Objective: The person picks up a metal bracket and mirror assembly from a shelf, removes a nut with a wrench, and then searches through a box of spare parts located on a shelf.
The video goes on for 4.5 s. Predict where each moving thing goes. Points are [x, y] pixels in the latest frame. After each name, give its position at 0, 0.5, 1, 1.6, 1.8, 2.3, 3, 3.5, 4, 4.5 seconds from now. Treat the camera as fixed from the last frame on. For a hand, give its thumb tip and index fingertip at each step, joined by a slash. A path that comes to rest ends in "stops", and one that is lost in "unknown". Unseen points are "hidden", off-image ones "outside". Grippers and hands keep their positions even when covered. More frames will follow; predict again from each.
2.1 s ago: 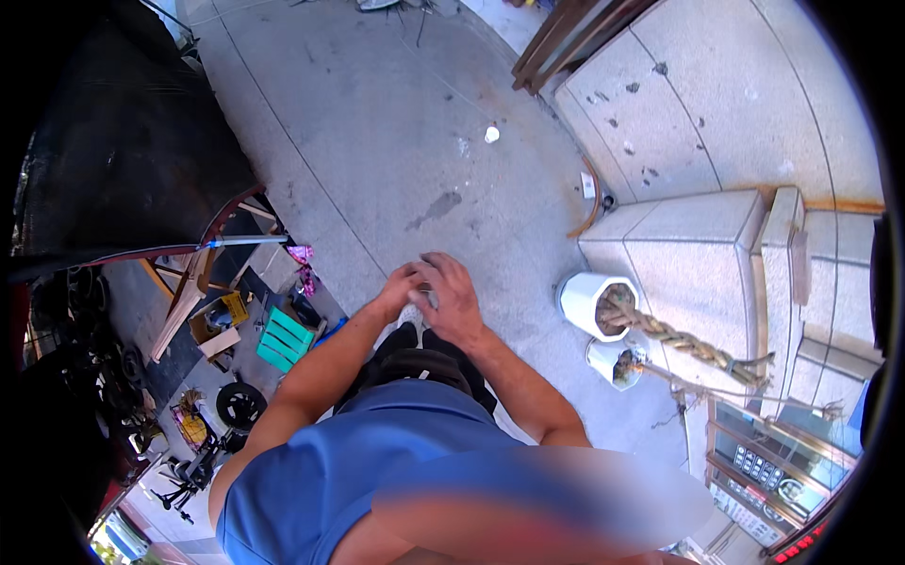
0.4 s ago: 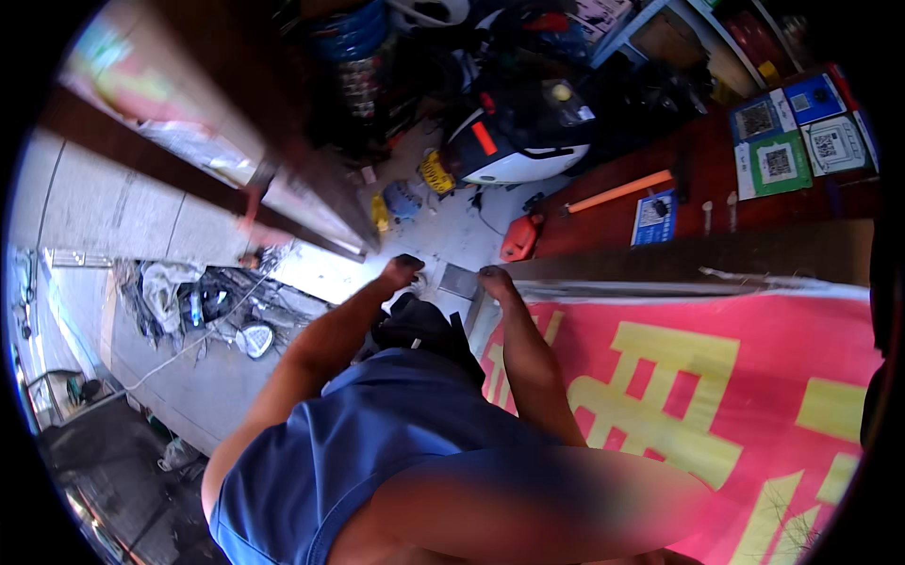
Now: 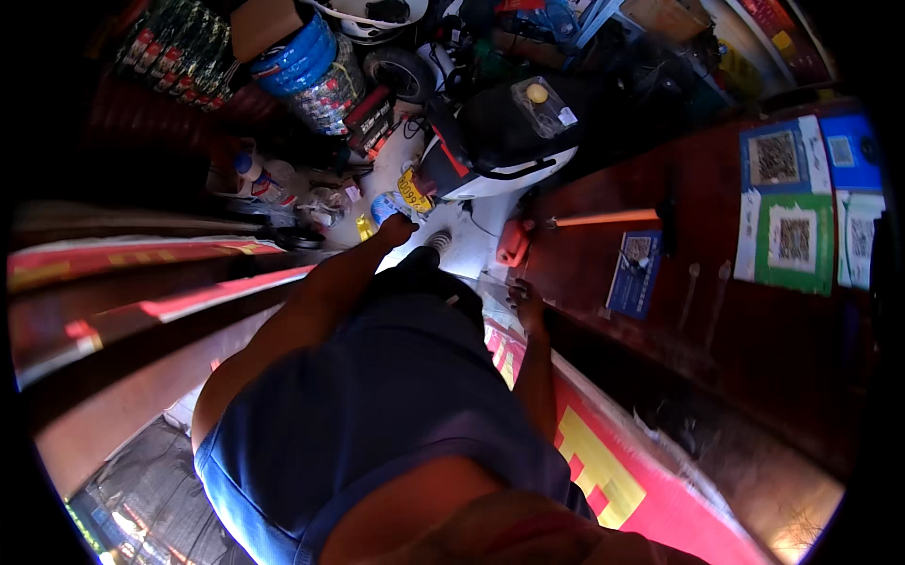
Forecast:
left hand: [412, 235]/[411, 232] [402, 182]/[390, 182] [318, 161]/[307, 164] [345, 91]/[341, 93] [332, 89]/[327, 92] [324, 63]/[321, 68] [383, 25]/[381, 27] [528, 2]/[527, 4] [585, 14]/[585, 16] [620, 40]/[619, 45]
right hand: [511, 283]/[513, 276] [532, 213]/[536, 211] [552, 165]/[563, 179] [549, 184]/[542, 202] [538, 197]/[534, 212] [535, 196]/[522, 210] [508, 178]/[510, 200] [491, 173]/[499, 192] [488, 165]/[501, 183] [483, 164]/[492, 185]

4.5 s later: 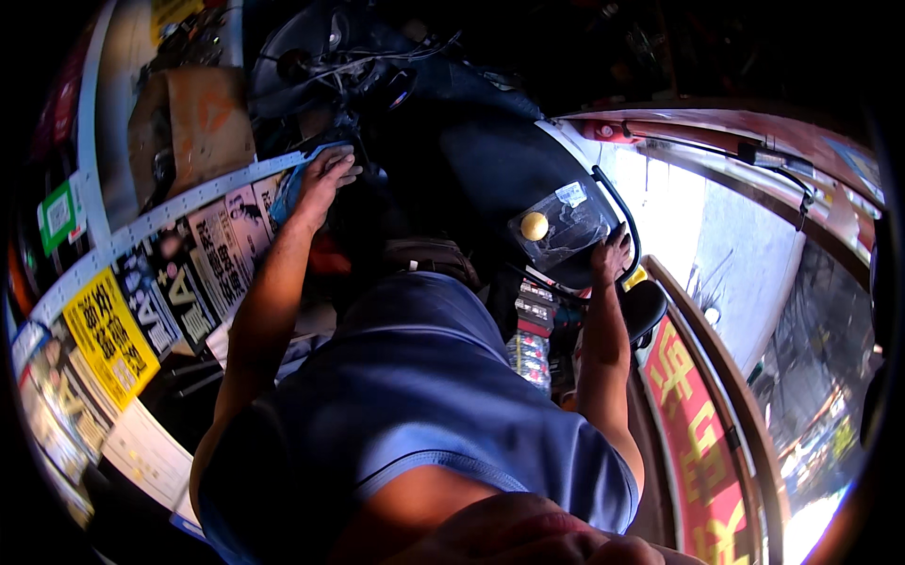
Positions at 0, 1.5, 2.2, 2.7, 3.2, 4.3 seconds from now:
open cardboard box with orange print: [191, 127] [191, 127] [191, 127] [157, 128] [168, 124] [175, 121]
left hand: [349, 158]/[351, 149] [354, 106]/[360, 86] [192, 122]/[201, 96] [180, 128]/[170, 117] [189, 122]/[178, 117] [198, 129]/[191, 121]
right hand: [603, 237]/[624, 223] [575, 278]/[598, 261] [569, 168]/[568, 158] [277, 24]/[269, 19] [240, 44]/[240, 37] [221, 69]/[214, 61]

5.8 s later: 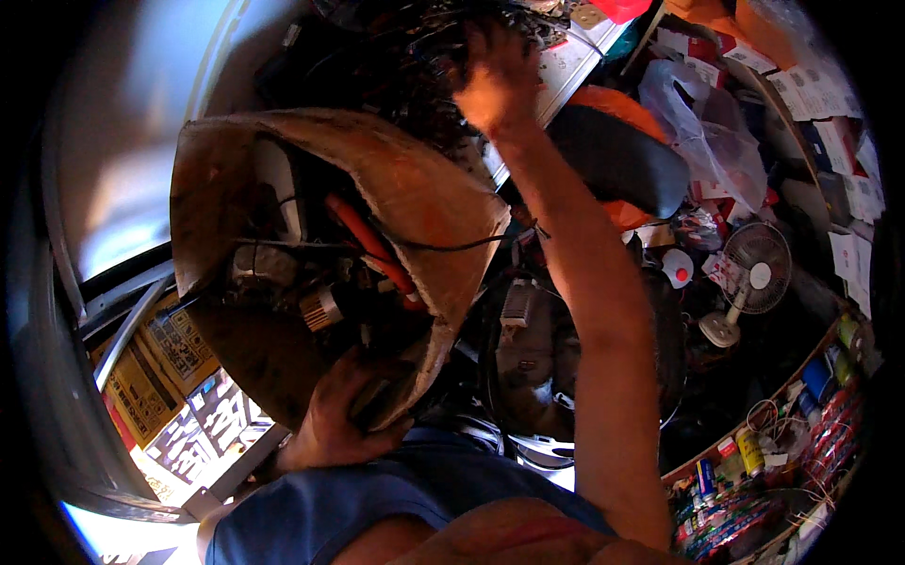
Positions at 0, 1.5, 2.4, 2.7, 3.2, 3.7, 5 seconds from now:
left hand: [403, 422]/[394, 367] [407, 425]/[395, 368] [342, 435]/[311, 365] [333, 425]/[320, 389] [321, 432]/[330, 399] [324, 432]/[334, 402] [371, 435]/[352, 414]
right hand: [453, 61]/[468, 22] [479, 131]/[467, 109] [388, 281]/[389, 248] [361, 455]/[346, 443] outside outside [391, 418]/[363, 403]

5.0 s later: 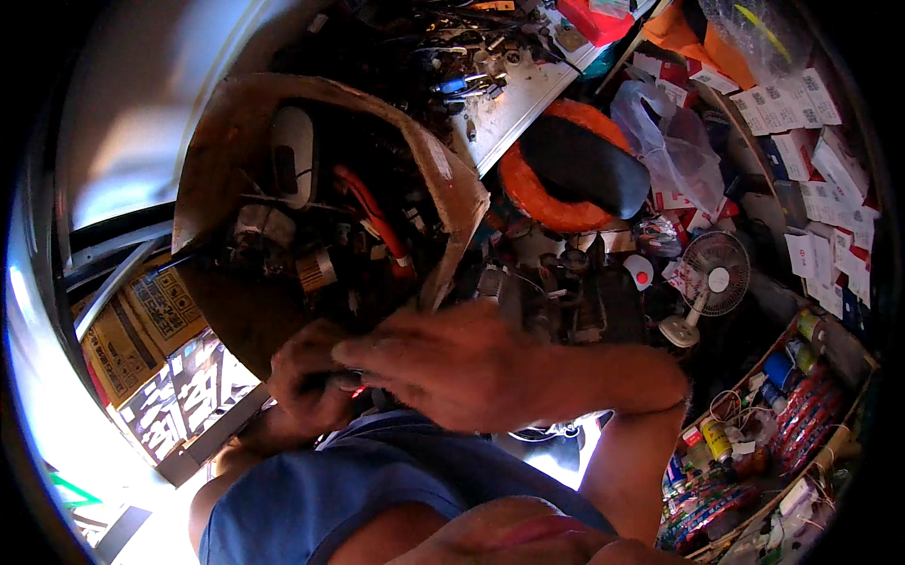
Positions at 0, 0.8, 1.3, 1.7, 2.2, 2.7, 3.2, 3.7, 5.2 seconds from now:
rectangular metal tin of spare parts: hidden hidden hidden hidden outside outside [545, 101] [446, 415] [347, 336]
small blue carton: hidden hidden hidden hidden hidden outside [461, 6] [385, 385] hidden
silver combination wrench: hidden hidden hidden hidden hidden hidden [575, 91] [474, 415] [325, 301]
left hand: [366, 380]/[350, 356] [402, 400]/[392, 376] [402, 404]/[392, 377] [385, 392]/[382, 373] [376, 375]/[367, 363] [335, 355]/[343, 342] [297, 306]/[332, 297] [405, 421]/[446, 380] [295, 388]/[335, 342]
right hand: [395, 346]/[375, 324] outside outside outside outside [556, 15]/outside [625, 200]/[653, 193] [507, 480]/[543, 481] outside

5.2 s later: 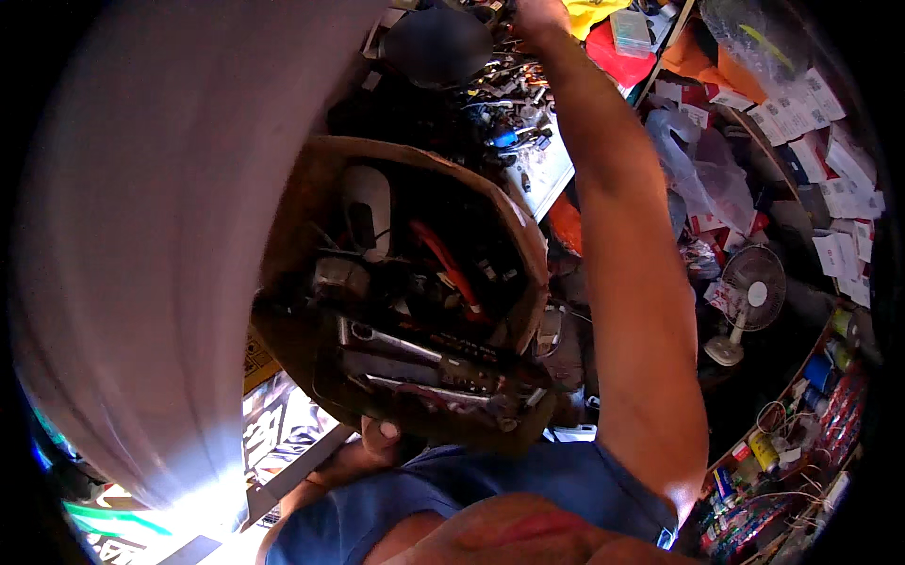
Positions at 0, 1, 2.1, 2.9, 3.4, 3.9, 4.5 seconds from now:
rectangular metal tin of spare parts: [431, 379] [473, 414] outside outside outside outside outside
silver combination wrench: [410, 347] [485, 391] outside outside outside outside outside
left hand: [385, 427]/[418, 384] [446, 458]/[462, 390] outside outside outside outside outside
right hand: [508, 3]/outside [599, 505]/[615, 494] outside outside outside outside outside

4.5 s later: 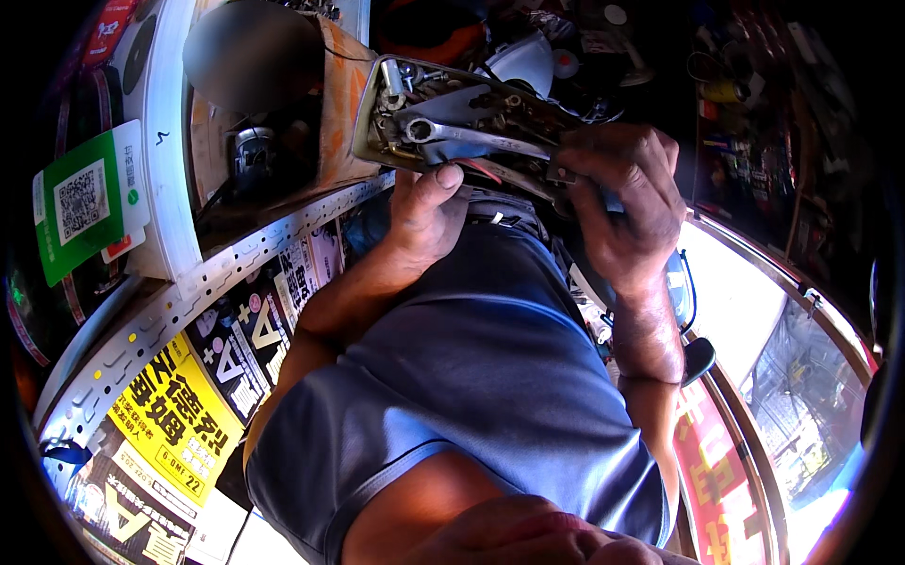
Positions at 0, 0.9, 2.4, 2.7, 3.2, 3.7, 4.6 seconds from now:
silver combination wrench: [488, 140] [486, 144] [490, 147] [467, 139] [481, 148] [490, 148] [510, 131]
small metal bracket with holes: [561, 172] [552, 172] [469, 183] [462, 178] [541, 164] hidden hidden
left hand: [455, 173]/[473, 114] [467, 184]/[470, 119] [456, 184]/[459, 124] [460, 176]/[458, 123] [464, 176]/[467, 120] [455, 169]/[469, 124] [468, 187]/[483, 133]
right hand: [579, 173]/[573, 162] [558, 186]/[562, 172] [480, 197]/[488, 192] [484, 184]/[472, 170] [577, 157]/[561, 116] [556, 204]/[552, 139] [553, 172]/[523, 120]

